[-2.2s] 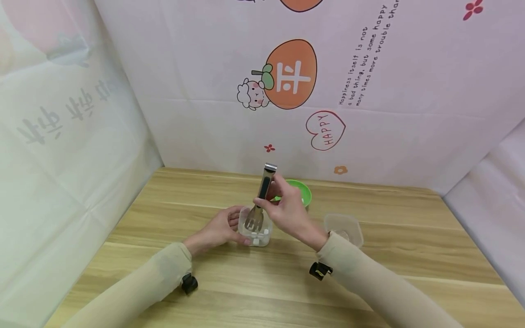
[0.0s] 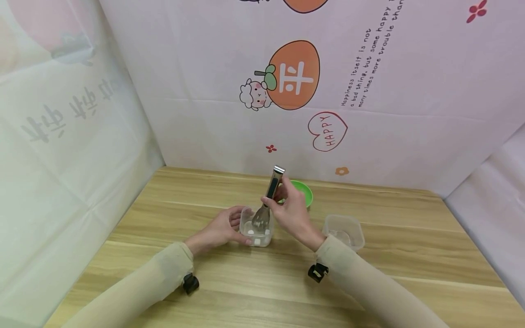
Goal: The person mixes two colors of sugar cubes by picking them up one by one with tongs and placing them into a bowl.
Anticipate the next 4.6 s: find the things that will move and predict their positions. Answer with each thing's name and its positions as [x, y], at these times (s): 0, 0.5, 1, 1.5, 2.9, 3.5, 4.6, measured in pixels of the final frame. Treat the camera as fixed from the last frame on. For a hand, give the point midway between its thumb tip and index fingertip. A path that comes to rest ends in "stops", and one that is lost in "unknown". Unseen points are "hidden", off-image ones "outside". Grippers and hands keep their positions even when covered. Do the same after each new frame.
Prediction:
metal tongs with black grip: [270, 197] [272, 193] [292, 176] [309, 166] [289, 178] [269, 196] [264, 198]
white sugar cube: [260, 226] [259, 223] [270, 207] [288, 199] hidden hidden hidden
right hand: [271, 192] [275, 187] [296, 167] [314, 155] [293, 171] [270, 190] [266, 192]

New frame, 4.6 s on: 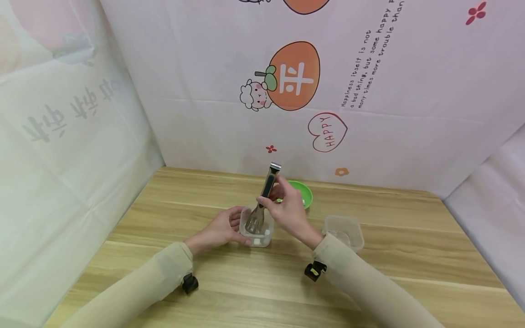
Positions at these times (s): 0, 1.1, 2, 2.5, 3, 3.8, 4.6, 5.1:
metal tongs with black grip: [264, 199] [264, 200] [284, 181] [307, 168] [316, 163] [312, 169] [279, 181] [265, 192]
white sugar cube: [250, 232] [253, 232] [262, 214] [282, 201] [291, 195] [290, 202] hidden hidden
right hand: [266, 192] [266, 193] [289, 172] [313, 158] [321, 153] [317, 158] [281, 174] [266, 186]

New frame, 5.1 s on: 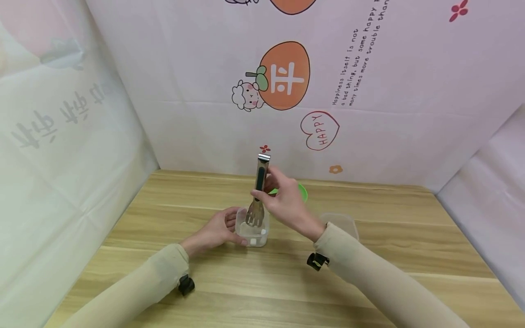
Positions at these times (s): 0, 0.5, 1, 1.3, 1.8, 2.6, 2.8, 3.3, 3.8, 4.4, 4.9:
metal tongs with black grip: [258, 191] [255, 193] [253, 198] [253, 198] [255, 198] [261, 198] [263, 192] [282, 174] [303, 168] stops
white sugar cube: [263, 231] [263, 231] [263, 231] hidden hidden [258, 230] [255, 227] [264, 209] [286, 203] [291, 202] [291, 203]
right hand: [259, 185] [254, 187] [252, 191] [252, 191] [255, 190] [262, 191] [265, 185] [285, 166] [307, 155] stops

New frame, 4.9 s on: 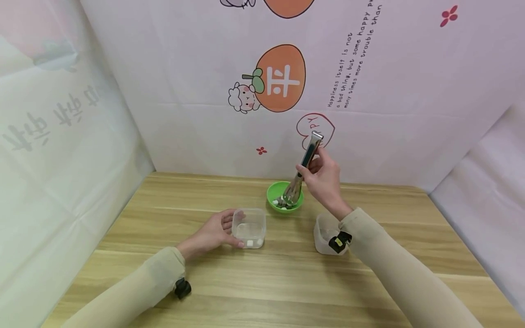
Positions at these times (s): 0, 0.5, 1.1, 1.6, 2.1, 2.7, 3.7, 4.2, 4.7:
metal tongs with black grip: [302, 169] [302, 169] [278, 175] [261, 190] [256, 198] [253, 201] [255, 200] [258, 198] [261, 198]
right hand: [306, 159] [306, 159] [280, 166] [261, 181] [257, 192] [253, 196] [256, 193] [260, 190] [263, 188]

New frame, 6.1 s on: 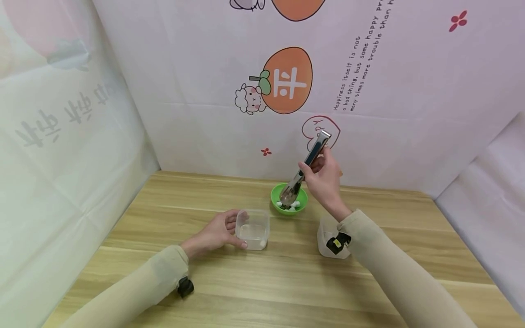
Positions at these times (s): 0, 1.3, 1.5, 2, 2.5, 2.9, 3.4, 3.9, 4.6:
metal tongs with black grip: [304, 169] [301, 172] [296, 174] [280, 180] [269, 190] [259, 198] [252, 200] [255, 200] [261, 201]
right hand: [310, 159] [305, 163] [300, 165] [284, 171] [271, 182] [261, 192] [253, 194] [256, 193] [263, 193]

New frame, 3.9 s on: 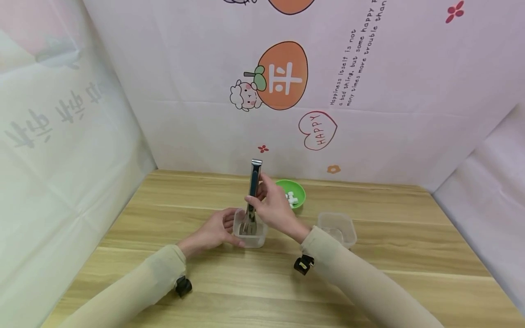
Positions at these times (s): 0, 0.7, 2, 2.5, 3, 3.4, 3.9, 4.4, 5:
metal tongs with black grip: [252, 198] [258, 199] [293, 166] [304, 163] [306, 161] [297, 166] [279, 172] [262, 188] [253, 197]
white sugar cube: hidden [253, 233] [271, 201] [284, 196] [278, 193] hidden hidden hidden hidden
right hand: [253, 191] [259, 191] [296, 157] [308, 154] [311, 152] [300, 155] [280, 164] [261, 181] [251, 188]

